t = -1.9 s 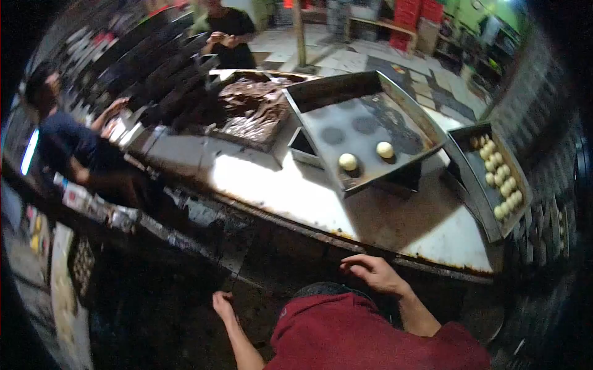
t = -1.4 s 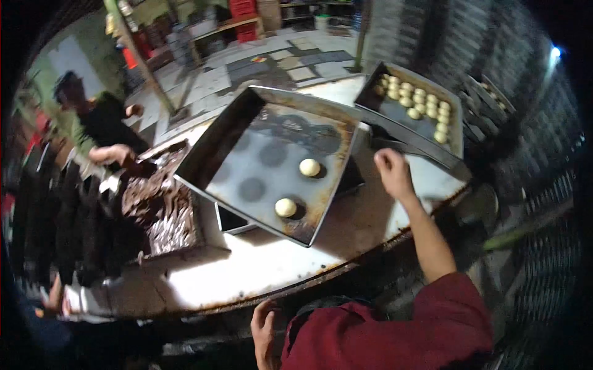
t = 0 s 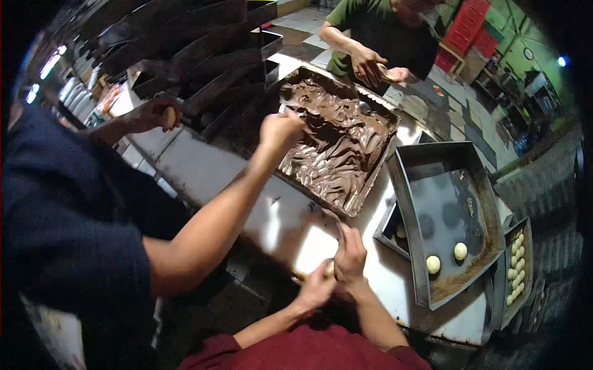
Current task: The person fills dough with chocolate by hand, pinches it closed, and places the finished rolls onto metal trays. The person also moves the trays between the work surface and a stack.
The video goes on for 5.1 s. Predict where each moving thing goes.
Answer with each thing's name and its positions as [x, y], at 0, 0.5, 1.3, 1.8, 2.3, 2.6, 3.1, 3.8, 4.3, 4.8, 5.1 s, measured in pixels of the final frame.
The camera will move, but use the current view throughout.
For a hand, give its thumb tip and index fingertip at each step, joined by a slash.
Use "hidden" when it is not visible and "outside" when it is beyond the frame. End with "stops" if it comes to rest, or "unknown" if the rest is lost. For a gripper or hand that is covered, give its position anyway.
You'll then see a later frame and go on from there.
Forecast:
pale dough ball: [329, 269] [288, 201] [340, 338] outside [458, 338] [460, 331] [463, 321] [479, 234] stops
pale dough ball: hidden hidden hidden hidden hidden hidden hidden hidden [463, 342] [326, 308] [343, 260]
metal spoon: [332, 216] [326, 169] [357, 235] [357, 235] [357, 235] [357, 235] [357, 235] [357, 235] [359, 233] [361, 230] [343, 187]
left hand: [338, 274]/[333, 259] [279, 201]/[291, 195] [340, 332]/[335, 312] outside [459, 345]/[466, 339] [459, 332]/[467, 328] [439, 337]/[445, 330] [410, 354]/[410, 338] [457, 344]/[457, 335] [323, 313]/[323, 301] [346, 274]/[339, 249]
right hand: [344, 224]/[344, 216] [331, 172]/[330, 174] [351, 349]/[349, 342] outside [457, 346]/[462, 342] [461, 315]/[461, 312] [462, 317]/[465, 314] [514, 254]/[514, 248] [467, 347]/[472, 344] [354, 240]/[366, 232] [348, 198]/[349, 195]

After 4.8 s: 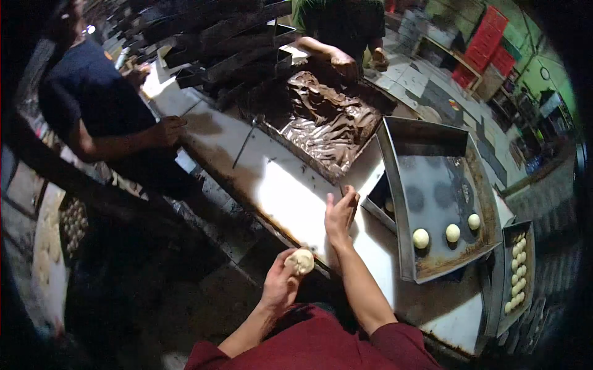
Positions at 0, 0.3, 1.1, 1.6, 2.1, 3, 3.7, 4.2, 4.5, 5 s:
pale dough ball: [300, 262] [322, 211] [286, 195] [304, 317] outside [462, 317] [461, 233] [415, 194] stops
pale dough ball: [508, 307] [508, 307] [508, 307] [508, 307] [508, 307] [508, 307] [508, 307] [508, 307] [511, 313] [303, 357]
metal spoon: [345, 191] [330, 147] [338, 187] [341, 203] stops
left hand: [294, 260]/[297, 249] [321, 218]/[319, 198] [273, 204]/[286, 180] [299, 312]/[302, 293] outside/[362, 369] [382, 341]/[396, 329] [390, 320]/[404, 311] [411, 342]/[413, 331] [445, 351]/[447, 341] [308, 366]/[313, 352]
right hand: [335, 196]/[347, 189] [331, 153]/[333, 151] [343, 194]/[342, 187] [307, 323]/[302, 315] outside [462, 311]/[465, 311] [463, 236]/[468, 223] [511, 276]/[510, 272] [509, 314]/[513, 312] [315, 323]/[317, 319]

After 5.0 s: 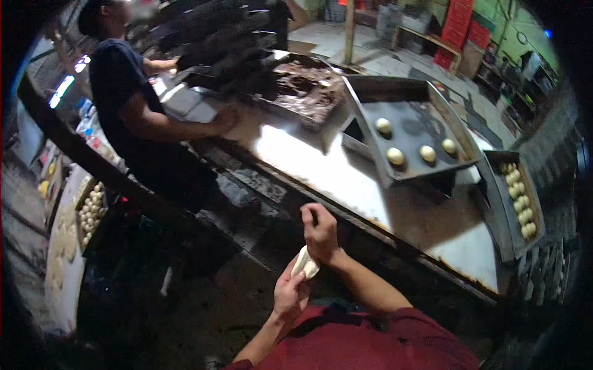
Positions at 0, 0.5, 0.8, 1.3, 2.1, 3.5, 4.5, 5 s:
pale dough ball: [305, 265] [272, 187] [298, 151] [269, 108] [291, 177] [475, 225] [412, 122] [412, 122]
metal spoon: [323, 143] [311, 124] [304, 112] [292, 94] [327, 141] stops
left hand: [310, 272]/[313, 258] [281, 190]/[277, 181] [295, 157]/[295, 144] [259, 106]/[270, 102] [290, 174]/[288, 166] [403, 238]/[402, 226] [395, 221]/[399, 211] [455, 238]/[450, 230]
right hand: [306, 209]/[308, 206] [297, 148]/[299, 144] [300, 97]/[300, 98] [294, 93]/[294, 92] [296, 175]/[296, 166] [474, 217]/[477, 218] [469, 128]/[469, 127] [517, 190]/[521, 191]

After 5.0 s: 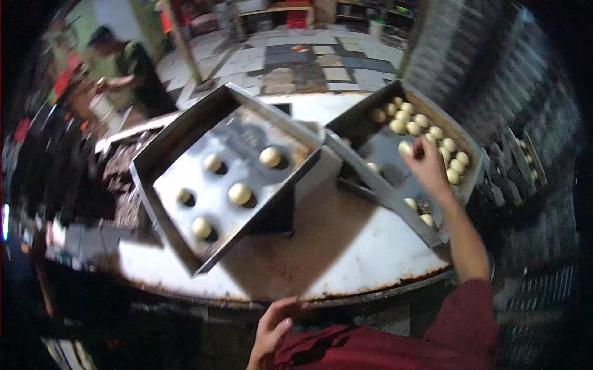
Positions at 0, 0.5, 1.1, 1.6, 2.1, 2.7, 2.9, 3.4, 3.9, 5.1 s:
pale dough ball: [406, 148] [170, 369] [119, 264] [101, 243] [92, 284] [273, 303] [359, 283] [344, 265] [335, 253] [242, 135]
metal spoon: [153, 239] [153, 239] [129, 219] [113, 203] [147, 226] [152, 234] stops
left hand: [287, 319]/[290, 297] outside/[170, 360] [123, 270]/[119, 255] [97, 247]/[101, 237] [93, 294]/[90, 275] [273, 305]/[280, 285] [358, 286]/[358, 269] [318, 275]/[304, 253] [245, 324]/[252, 305] [298, 345]/[300, 316]
right hand: [403, 160]/[411, 156] [141, 325]/[143, 323] [109, 225]/[112, 225] [110, 202]/[114, 201] [142, 234]/[139, 225] [279, 317]/[275, 304] [376, 287]/[367, 275] [332, 256]/[331, 253] [327, 251]/[332, 243] [441, 171]/[446, 165]

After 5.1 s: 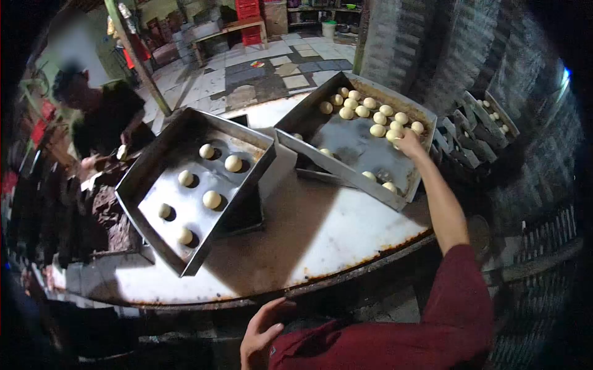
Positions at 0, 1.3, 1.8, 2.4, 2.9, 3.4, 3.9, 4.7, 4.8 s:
pale dough ball: [398, 142] [110, 285] [107, 262] [129, 313] [235, 298] hidden hidden [145, 190] [145, 190]
metal spoon: [146, 258] hidden [95, 240] [143, 262] stops
left hand: [282, 322]/[280, 296] [101, 289]/[101, 278] [92, 267]/[94, 257] [109, 321]/[110, 303] [220, 310]/[228, 294] [299, 263]/[293, 239] [235, 307]/[236, 290] [196, 324]/[207, 305] [213, 314]/[227, 301]
right hand: [393, 143]/[398, 136] [107, 217]/[111, 217] [93, 241]/[97, 244] [123, 289]/[126, 285] [231, 311]/[227, 300] [304, 238]/[302, 235] [289, 231]/[294, 230] [157, 177]/[158, 166] [228, 135]/[229, 131]

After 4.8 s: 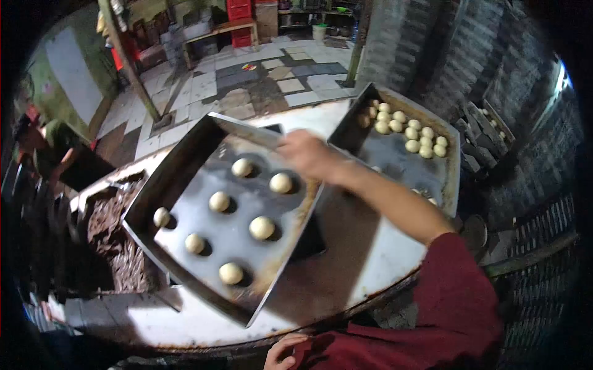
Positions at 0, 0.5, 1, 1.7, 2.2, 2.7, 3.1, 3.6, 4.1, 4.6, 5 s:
pale dough ball: [412, 146] [390, 199] outside [130, 328] [104, 312] outside [259, 358] [364, 259] [353, 252] [337, 241] [182, 188]
metal spoon: [168, 302] [168, 302] [168, 302] [131, 307] [105, 308] [169, 300] stops
left hand: [301, 359]/[310, 341] [356, 304]/[360, 286] outside [127, 336]/[123, 322] [96, 321]/[94, 308] outside/[132, 362] [255, 359]/[254, 342] [367, 273]/[367, 257] [298, 336]/[293, 326] [280, 346]/[283, 333] [285, 345]/[283, 331]
right hand: [289, 152]/[287, 148] [397, 206]/[404, 196] [172, 358]/[171, 348] [115, 248]/[116, 242] [103, 310]/[100, 306] [150, 337]/[150, 332] outside [384, 252]/[383, 246] [358, 237]/[364, 229] [326, 243]/[326, 232] [177, 191]/[178, 177]

